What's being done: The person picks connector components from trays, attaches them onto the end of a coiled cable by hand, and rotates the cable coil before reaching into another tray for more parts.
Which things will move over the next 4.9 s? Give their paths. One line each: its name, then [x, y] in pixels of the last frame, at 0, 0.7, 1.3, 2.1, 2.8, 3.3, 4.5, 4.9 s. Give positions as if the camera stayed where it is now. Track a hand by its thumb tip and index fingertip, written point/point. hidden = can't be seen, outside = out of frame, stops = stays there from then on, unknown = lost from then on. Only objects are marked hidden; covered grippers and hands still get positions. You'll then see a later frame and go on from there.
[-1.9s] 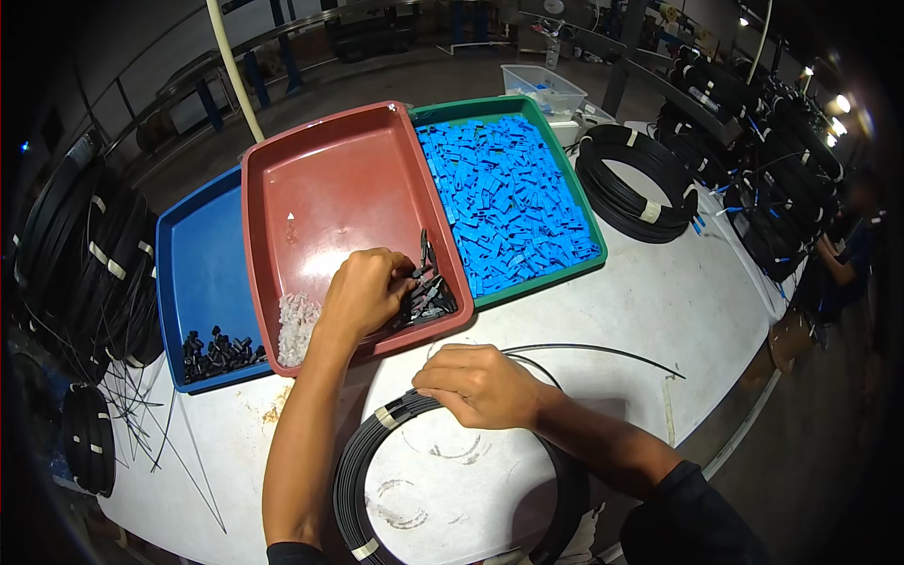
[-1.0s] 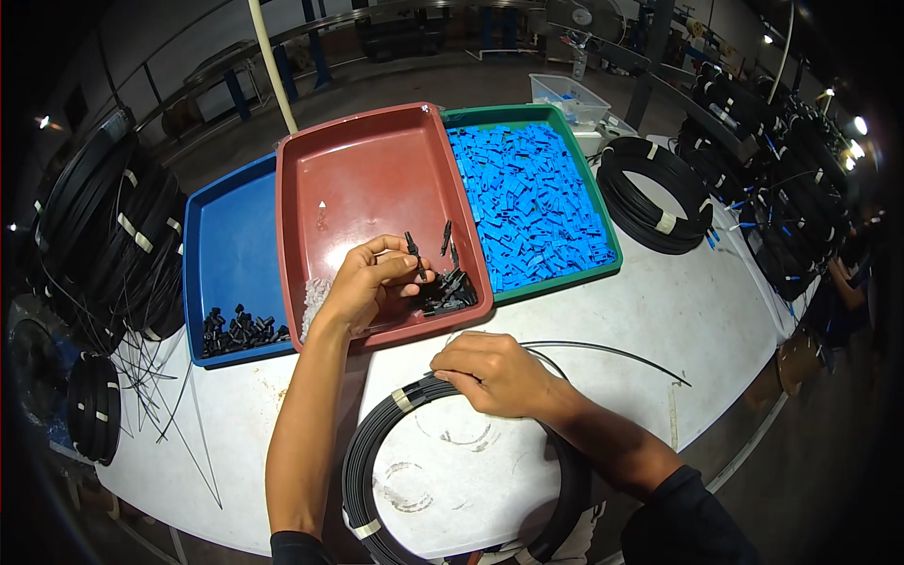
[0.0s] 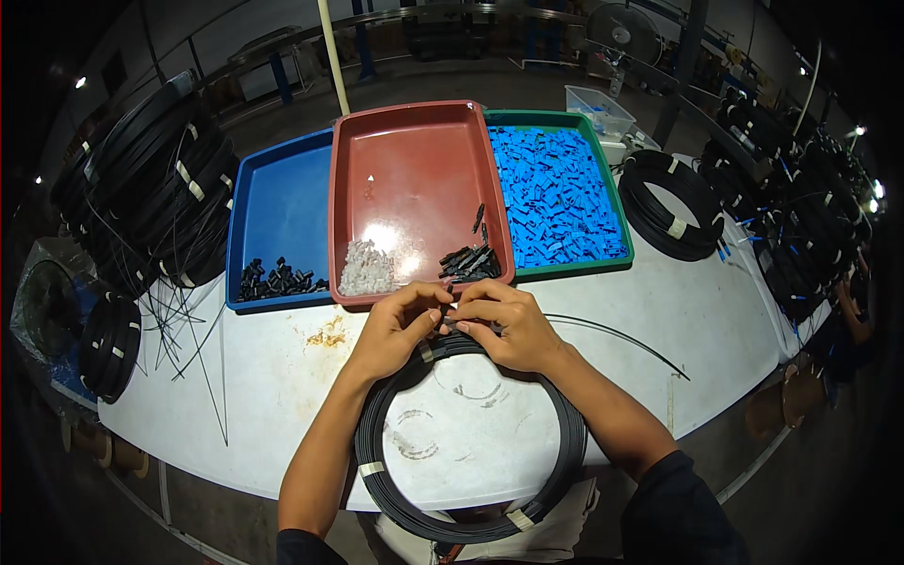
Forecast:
black connector body: [446, 294] [437, 302] [437, 313] [447, 319] [450, 323] [437, 320] [431, 324] [438, 326]
left hand: [440, 315]/[448, 298] [439, 315]/[437, 281] [442, 322]/[429, 293] [436, 326]/[442, 314] [436, 334]/[447, 323] [446, 326]/[443, 311] [435, 330]/[430, 318] [441, 334]/[439, 320]

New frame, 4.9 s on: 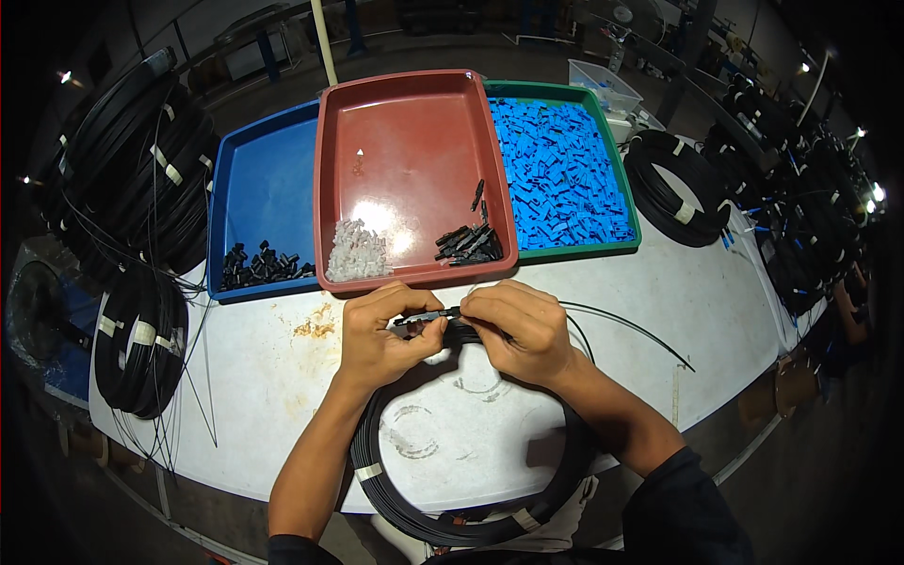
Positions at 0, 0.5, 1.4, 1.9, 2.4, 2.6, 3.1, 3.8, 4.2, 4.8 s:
black connector body: [435, 315] [445, 308] [457, 318] [462, 320] stops
left hand: [438, 323]/[436, 308] [450, 319]/[445, 303] [446, 321]/[441, 317] [450, 329]/[448, 324] stops

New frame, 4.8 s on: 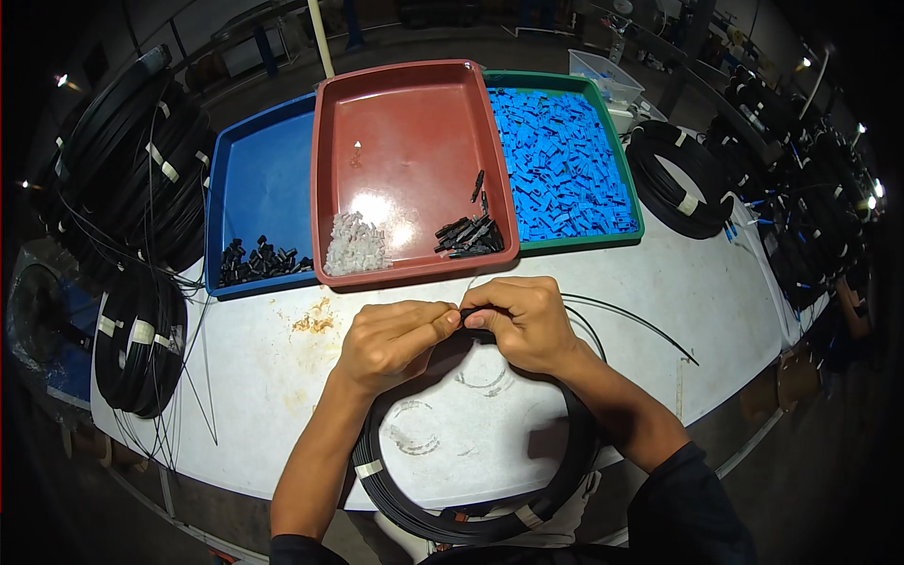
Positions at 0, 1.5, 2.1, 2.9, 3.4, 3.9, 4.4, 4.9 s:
black connector body: [466, 314] [445, 300] [448, 297] [443, 309] [444, 312] [442, 313] [441, 311] [458, 274]
small clear plastic cap: hidden hidden hidden hidden hidden hidden [383, 220] [436, 268]
left hand: [447, 323]/[449, 316] [435, 304]/[411, 263] [353, 241]/[359, 227] [356, 248]/[367, 234] [377, 246]/[389, 245] [359, 237]/[372, 235] [396, 231]/[392, 206] [430, 272]/[419, 241]
right hand: [469, 318]/[467, 305] [487, 309]/[447, 296] [477, 301]/[458, 292] [483, 311]/[454, 302] [483, 313]/[456, 306] [484, 313]/[456, 308] [478, 313]/[455, 306] [488, 286]/[472, 273]

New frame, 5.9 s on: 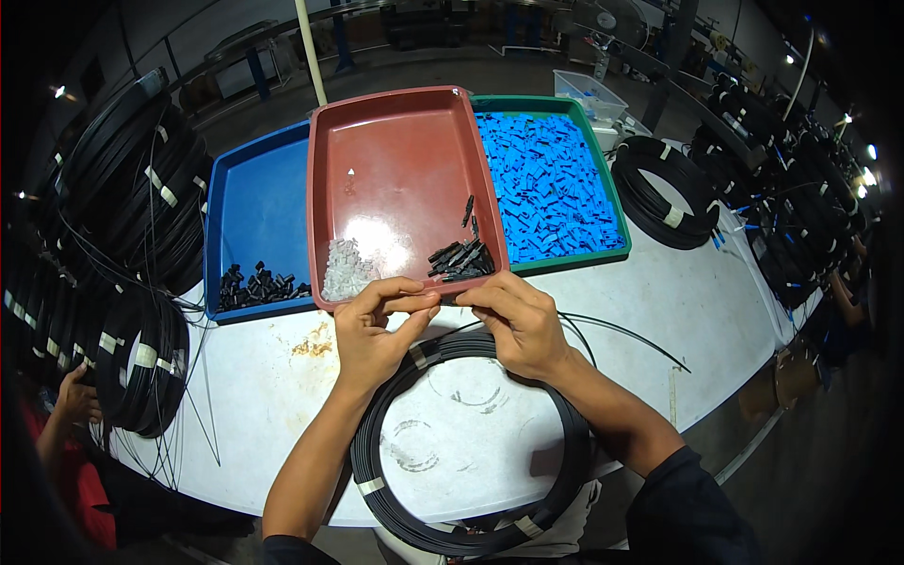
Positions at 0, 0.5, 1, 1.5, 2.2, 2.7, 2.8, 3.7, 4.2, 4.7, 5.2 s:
coiled black cable: [469, 442] [469, 444] [470, 444] [469, 444] [470, 445] [471, 441] [472, 443] [479, 433] [484, 428] [487, 427] [493, 426]
black connector body: [452, 299] [453, 309] [451, 330] [449, 338] [451, 340] [438, 338] [435, 333] [419, 352] hidden hidden hidden
small clear plastic cap: [436, 302] [429, 314] [434, 336] [433, 344] [434, 347] hidden hidden hidden hidden hidden hidden
left hand: [430, 313]/[416, 282] [432, 322]/[418, 278] [433, 334]/[432, 326] [435, 340]/[431, 336] [432, 344]/[433, 339] [421, 338]/[417, 336] [421, 337]/[414, 331] [552, 266]/[565, 254] [570, 209]/[576, 196] [573, 197]/[577, 190] [582, 208]/[590, 204]
right hand: [486, 309]/[464, 299] [484, 308]/[471, 301] [477, 320]/[467, 315] [477, 326]/[466, 323] [476, 329]/[468, 326] [461, 332]/[456, 325] [459, 332]/[453, 322] [437, 355]/[437, 344] [439, 354]/[437, 345] [444, 361]/[433, 343] [447, 362]/[439, 347]

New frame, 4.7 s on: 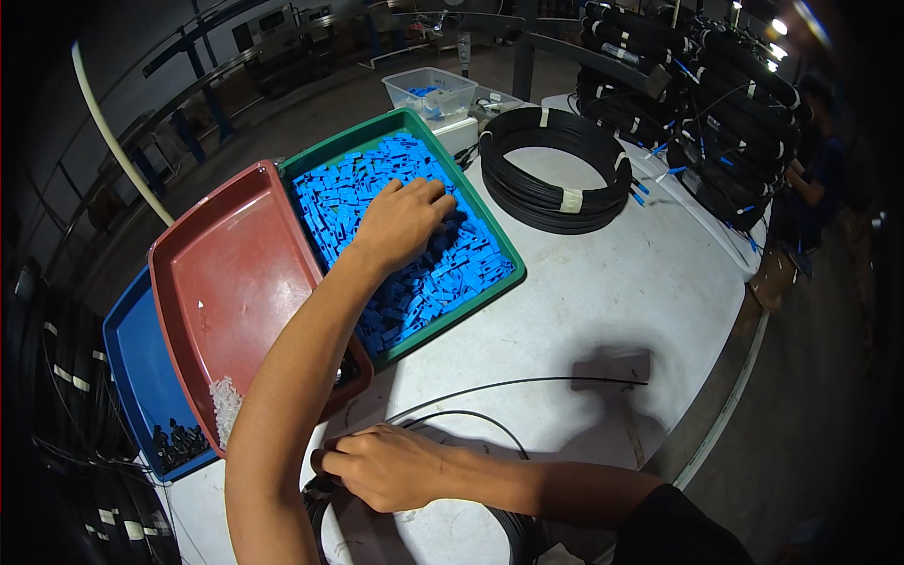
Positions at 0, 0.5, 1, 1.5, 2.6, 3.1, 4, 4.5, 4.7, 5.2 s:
coiled black cable: [418, 528] [423, 527] [408, 541] [406, 550] [401, 558] stops
black connector body: hidden hidden [329, 476] [322, 458] [316, 467] stops
blue connector housing: hidden hidden [378, 254] [267, 451] [302, 464] stops
left hand: [438, 226]/[441, 215] [453, 236]/[462, 225] [374, 268]/[386, 246] [266, 455]/[257, 436] [306, 471]/[303, 459] stops
right hand: [349, 479]/[332, 464] [352, 480]/[339, 468] [342, 475]/[333, 465] [345, 458]/[332, 446] [345, 475]/[320, 467] stops

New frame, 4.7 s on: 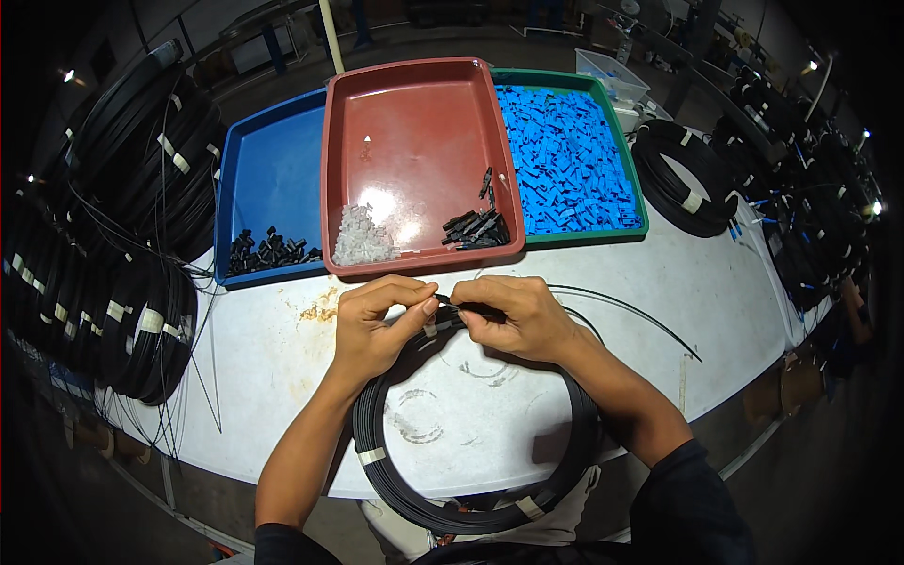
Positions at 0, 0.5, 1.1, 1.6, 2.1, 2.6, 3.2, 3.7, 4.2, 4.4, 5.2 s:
black connector body: [445, 299] [444, 298] [469, 264] [452, 291] [450, 301] [455, 293] [453, 310] [457, 321] [459, 311] stops
blue connector housing: [431, 295] [430, 294] [406, 286] [417, 294] [430, 302] [428, 298] [429, 319] [435, 330] [437, 322] [437, 323] hidden
left hand: [432, 306]/[434, 292] [431, 305]/[433, 292] [412, 293]/[401, 264] [427, 307]/[407, 267] [434, 313]/[425, 276] [438, 310]/[430, 273] [441, 319]/[436, 303] [447, 335]/[440, 324] [444, 325]/[440, 314] [444, 324]/[441, 313] [446, 315]/[444, 302]
right hand: [466, 318]/[452, 295] [469, 319]/[455, 300] [482, 274]/[478, 257] [470, 296]/[468, 283] [465, 309]/[461, 288] [466, 303]/[476, 286] [480, 300]/[473, 293] [486, 310]/[484, 312] [481, 305]/[487, 302] [476, 307]/[480, 304] [464, 312]/[470, 299]

